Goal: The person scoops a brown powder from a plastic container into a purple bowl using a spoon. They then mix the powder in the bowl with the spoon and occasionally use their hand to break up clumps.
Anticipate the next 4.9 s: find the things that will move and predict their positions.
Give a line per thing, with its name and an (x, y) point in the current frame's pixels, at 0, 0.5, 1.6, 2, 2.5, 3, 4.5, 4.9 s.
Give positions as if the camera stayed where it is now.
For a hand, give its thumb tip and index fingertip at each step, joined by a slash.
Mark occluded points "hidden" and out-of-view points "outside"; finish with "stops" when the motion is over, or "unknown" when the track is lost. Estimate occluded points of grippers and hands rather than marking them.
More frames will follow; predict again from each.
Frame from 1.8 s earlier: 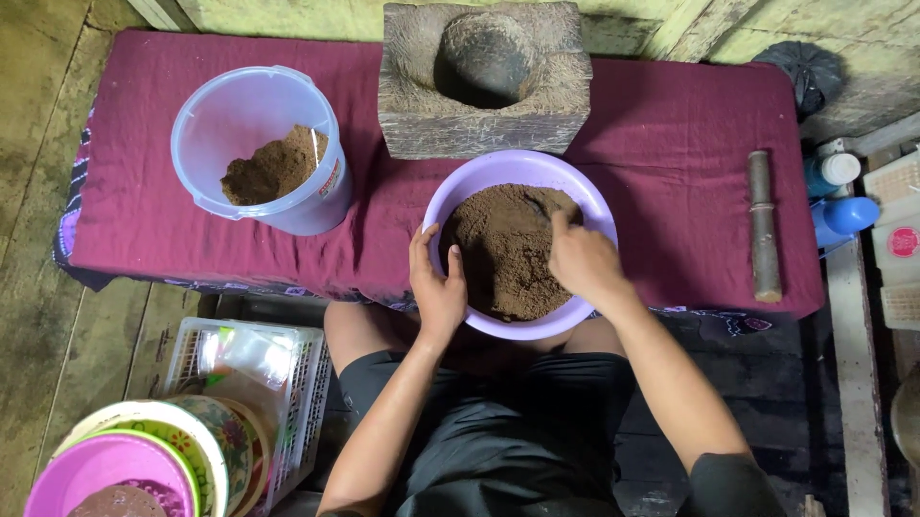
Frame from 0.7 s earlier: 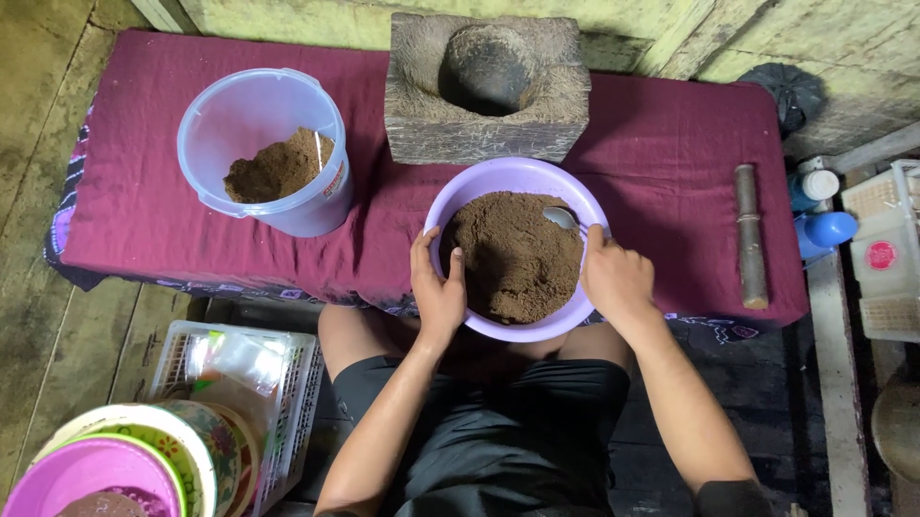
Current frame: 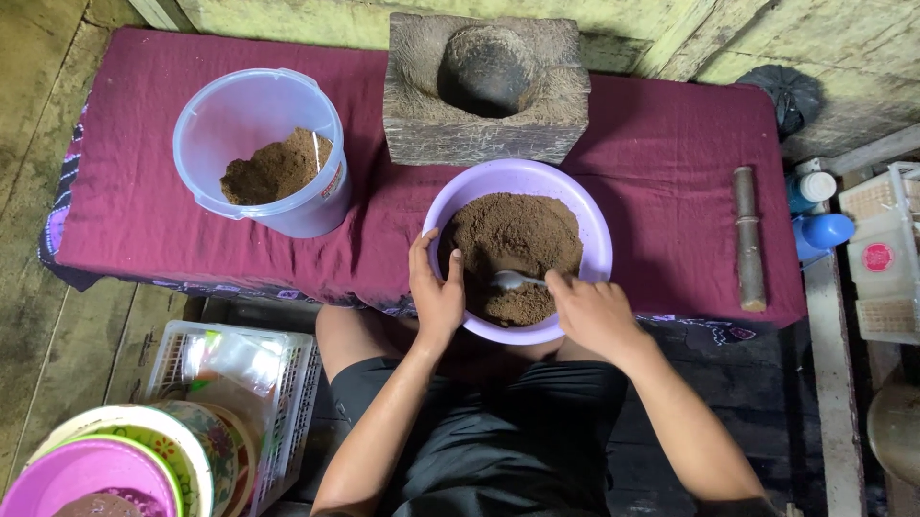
metal spoon: (535, 281) (555, 227) (570, 229) (534, 258) (553, 249) (535, 252) (516, 276) (578, 231)
left hand: (456, 252)/(437, 230) (454, 250)/(436, 228) (455, 251)/(435, 229) (455, 251)/(437, 229) (455, 250)/(436, 229) (455, 251)/(450, 241) stops
right hand: (558, 301)/(550, 288) (565, 245)/(568, 229) (588, 258)/(594, 248) (549, 273)/(552, 270) (568, 274)/(569, 262) (545, 266)/(541, 262) (531, 293)/(531, 288) (591, 257)/(595, 241)

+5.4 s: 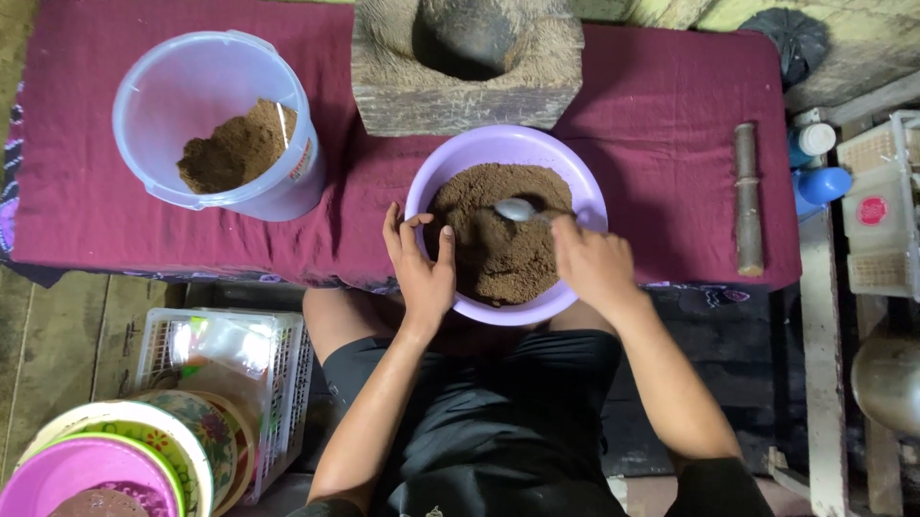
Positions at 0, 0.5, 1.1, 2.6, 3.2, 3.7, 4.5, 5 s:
right hand: (556, 239)/(558, 232) (566, 224)/(561, 227) (522, 231)/(525, 231) (482, 46)/(484, 61) (482, 53)/(485, 57) (479, 55)/(488, 54) (478, 54)/(487, 55) (488, 45)/(481, 44)

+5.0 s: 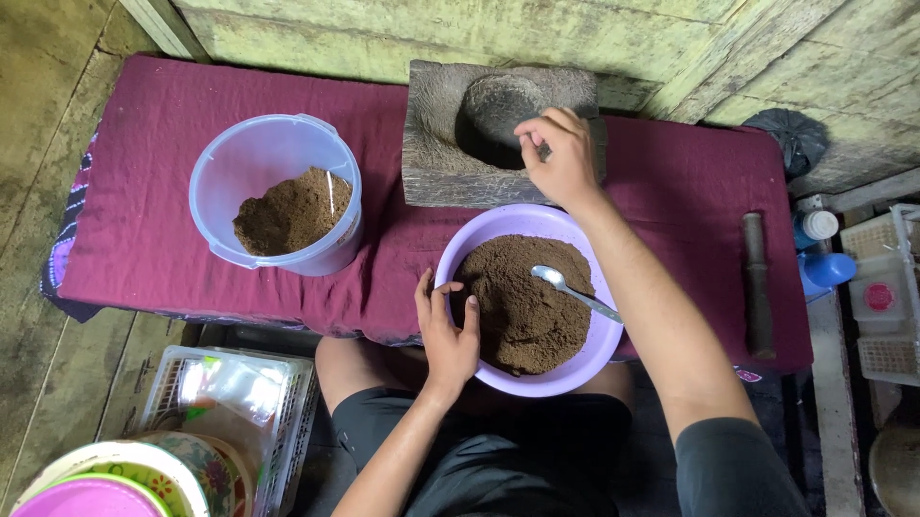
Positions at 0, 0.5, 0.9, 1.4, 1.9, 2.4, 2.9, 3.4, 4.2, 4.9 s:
metal spoon: (574, 292) (574, 292) (576, 288) (574, 253) (541, 286) (549, 324) (561, 289) (583, 281) (571, 294) (576, 297)
left hand: (473, 298)/(461, 288) (475, 297)/(462, 287) (476, 296)/(465, 287) (478, 299)/(465, 289) (478, 299)/(466, 289) (486, 289)/(473, 270) (488, 287)/(478, 266) (485, 288)/(475, 268) (484, 286)/(473, 271) (470, 275)/(470, 261)
right hand: (523, 137)/(517, 137) (536, 272)/(535, 271) (582, 310)/(590, 305) (581, 268)/(583, 263) (552, 300)/(550, 299) (570, 337)/(570, 340) (578, 307)/(577, 307) (595, 301)/(591, 288) (592, 309)/(583, 302) (502, 326)/(503, 312)

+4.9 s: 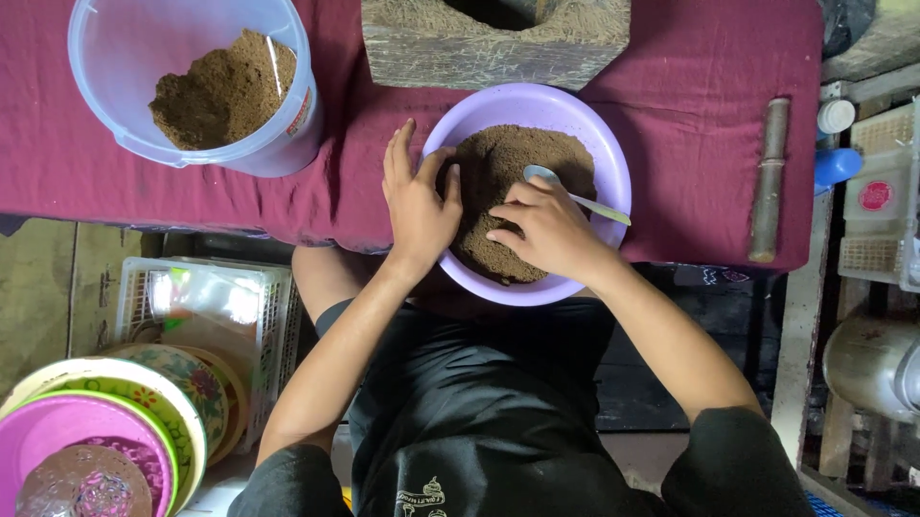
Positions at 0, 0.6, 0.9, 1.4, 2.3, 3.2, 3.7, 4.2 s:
left hand: (454, 171)/(453, 153) (455, 171)/(450, 156) (459, 172)/(453, 156) (462, 173)/(456, 157) (490, 224)/(483, 206) (540, 222)/(534, 212) (510, 188)/(515, 172) outside
right hand: (490, 230)/(491, 214) (510, 229)/(510, 229) (532, 223)/(528, 216) (530, 231)/(533, 217) (541, 210)/(543, 203) (580, 238)/(577, 230) (587, 242)/(582, 234) (592, 240)/(589, 237)

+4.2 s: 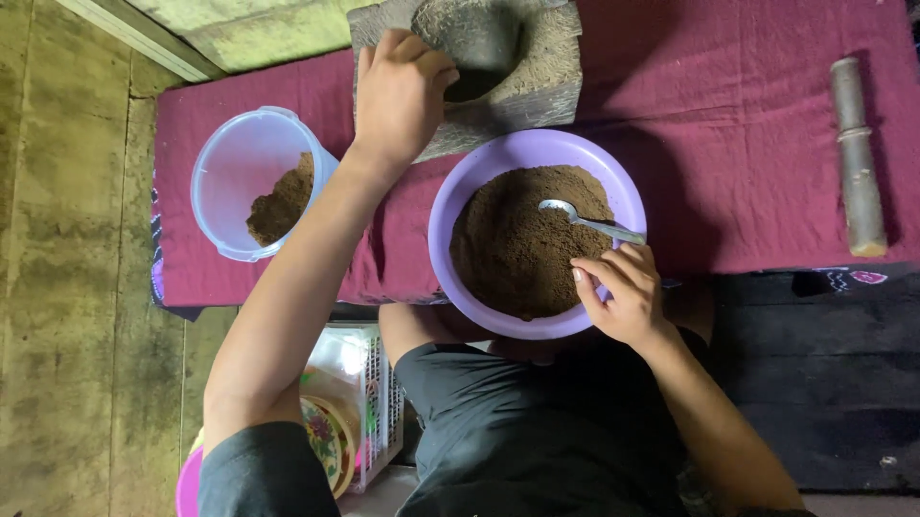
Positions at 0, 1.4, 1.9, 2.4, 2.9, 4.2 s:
metal spoon: (591, 223) (591, 223) (578, 213) (544, 177) (528, 240) (529, 242)
left hand: (449, 70)/(447, 75) (470, 271)/(471, 265) (474, 278)/(470, 271) (469, 278)/(465, 271) (452, 275)/(437, 259) (455, 277)/(439, 260)
right hand: (576, 268)/(574, 265) (581, 240)/(586, 233) (602, 246)/(591, 222) (551, 186)/(546, 186) (555, 249)/(536, 248) (548, 265)/(551, 261)

